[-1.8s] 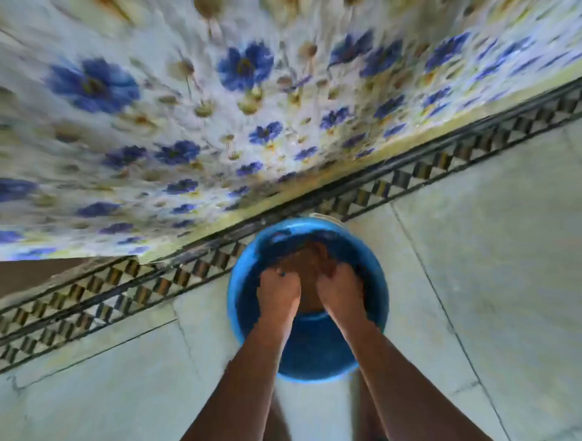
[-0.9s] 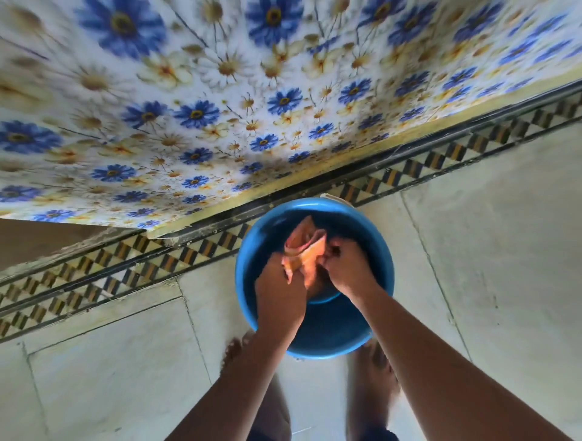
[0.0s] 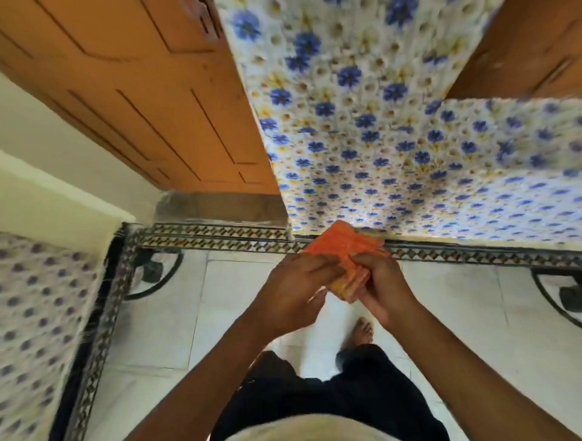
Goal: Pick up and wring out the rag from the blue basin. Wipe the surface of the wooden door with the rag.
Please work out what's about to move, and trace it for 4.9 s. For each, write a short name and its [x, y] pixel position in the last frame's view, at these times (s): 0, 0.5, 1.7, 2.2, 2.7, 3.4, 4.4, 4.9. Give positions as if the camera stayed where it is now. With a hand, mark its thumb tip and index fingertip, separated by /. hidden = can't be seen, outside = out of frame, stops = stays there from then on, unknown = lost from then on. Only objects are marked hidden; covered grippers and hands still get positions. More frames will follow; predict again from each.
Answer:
orange patterned rag: [345, 255] [220, 280] outside outside outside outside outside outside
left hand: [320, 289]/[340, 269] [183, 280]/[188, 269] outside outside outside outside outside outside
right hand: [352, 255]/[344, 247] [217, 294]/[230, 261] outside outside outside outside outside outside

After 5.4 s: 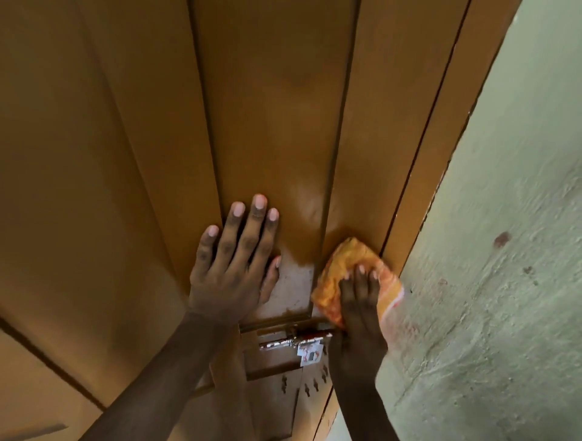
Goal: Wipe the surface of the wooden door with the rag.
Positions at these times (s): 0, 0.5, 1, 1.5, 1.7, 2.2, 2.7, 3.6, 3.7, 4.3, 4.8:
orange patterned rag: [356, 282] [361, 278] [355, 278] [355, 273] [352, 295] [356, 289] [363, 290] [346, 318] [343, 318] [351, 318] [360, 301]
right hand: [344, 306]/[350, 275] [352, 298]/[358, 276] [348, 299]/[369, 268] [341, 291]/[355, 263] [342, 309]/[356, 284] [356, 306]/[362, 283] [357, 307]/[357, 292] [353, 302]/[350, 304] [356, 302]/[356, 304] [357, 304]/[359, 304] [358, 306]/[358, 288]

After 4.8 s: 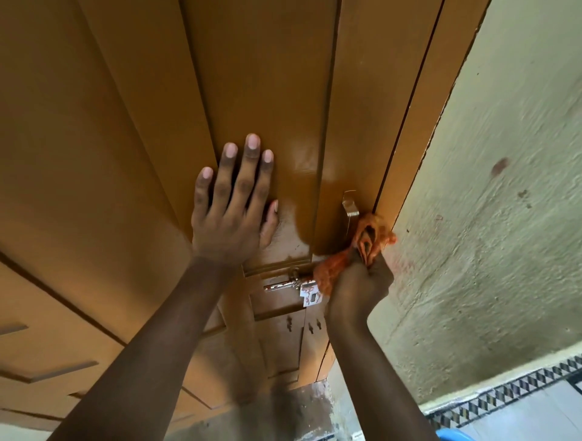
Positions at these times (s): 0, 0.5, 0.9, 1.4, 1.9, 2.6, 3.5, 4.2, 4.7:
orange patterned rag: [356, 250] [348, 210] [354, 210] [351, 244] [351, 233] [341, 263] [341, 254] [347, 249] [350, 220]
right hand: [354, 255]/[355, 238] [340, 233]/[347, 207] [334, 227]/[350, 196] [333, 264]/[330, 237] [347, 250]/[351, 227] [353, 253]/[350, 255] [355, 248]/[358, 244] [361, 244]/[361, 241] [352, 248]/[353, 217]

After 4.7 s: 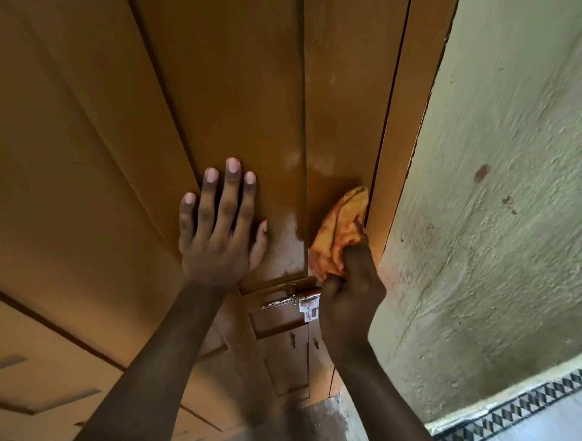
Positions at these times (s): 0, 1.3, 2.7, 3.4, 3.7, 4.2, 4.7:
orange patterned rag: [339, 234] [359, 269] [276, 313] [280, 308] [278, 316] [271, 310] [264, 313]
left hand: [258, 216]/[237, 173] [258, 216]/[239, 171] [231, 278]/[227, 248] stops
right hand: [343, 263]/[342, 230] [364, 270]/[358, 250] [277, 333]/[266, 306] [280, 332]/[274, 299] [277, 346]/[279, 304] [258, 331]/[266, 296] [250, 340]/[255, 304]

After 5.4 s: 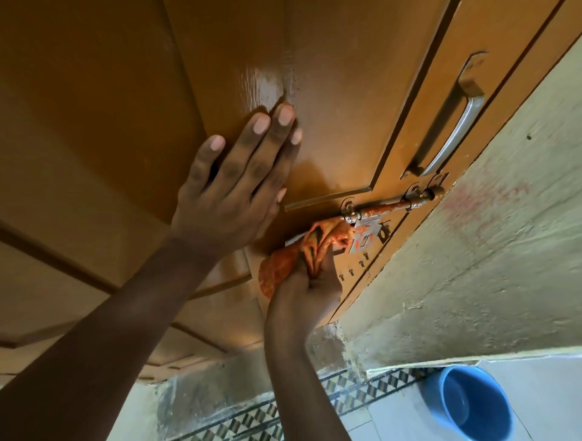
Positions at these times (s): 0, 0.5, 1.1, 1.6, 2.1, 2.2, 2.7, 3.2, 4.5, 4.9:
orange patterned rag: [305, 253] [354, 245] [340, 226] [334, 231] [330, 218] [320, 230] [376, 208] [323, 233] [386, 213] [378, 219]
left hand: [281, 185]/[294, 127] [275, 179]/[283, 119] [272, 177]/[284, 123] [273, 180]/[285, 126] [273, 180]/[283, 126] [273, 179]/[285, 127] [273, 181]/[285, 126] [271, 178]/[281, 124] [316, 225]/[327, 210] [310, 237]/[323, 222]
right hand: [298, 262]/[303, 229] [339, 267]/[331, 229] [342, 255]/[336, 223] [330, 270]/[325, 223] [337, 255]/[341, 205] [326, 266]/[315, 220] [372, 253]/[381, 201] [325, 269]/[311, 225] [373, 242]/[379, 199] [366, 252]/[372, 202]

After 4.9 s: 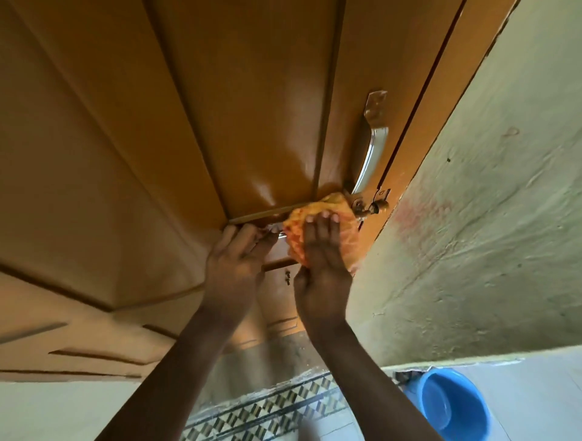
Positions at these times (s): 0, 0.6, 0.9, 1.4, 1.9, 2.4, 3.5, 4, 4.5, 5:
orange patterned rag: [321, 232] [337, 227] [331, 230] [340, 228] [323, 231] [317, 235] [319, 235] [321, 231] [337, 230] [351, 239]
left hand: [260, 247]/[270, 234] [264, 239]/[283, 223] [263, 244]/[276, 228] [263, 244]/[270, 228] [263, 243]/[271, 229] [265, 244]/[270, 231] [265, 247]/[268, 232] [264, 250]/[269, 231] stops
right hand: [311, 262]/[314, 216] [340, 262]/[342, 220] [335, 262]/[324, 221] [341, 255]/[344, 217] [319, 258]/[320, 215] [321, 259]/[310, 226] [312, 262]/[311, 223] [320, 259]/[320, 219] [350, 266]/[345, 220] [357, 264]/[368, 230]

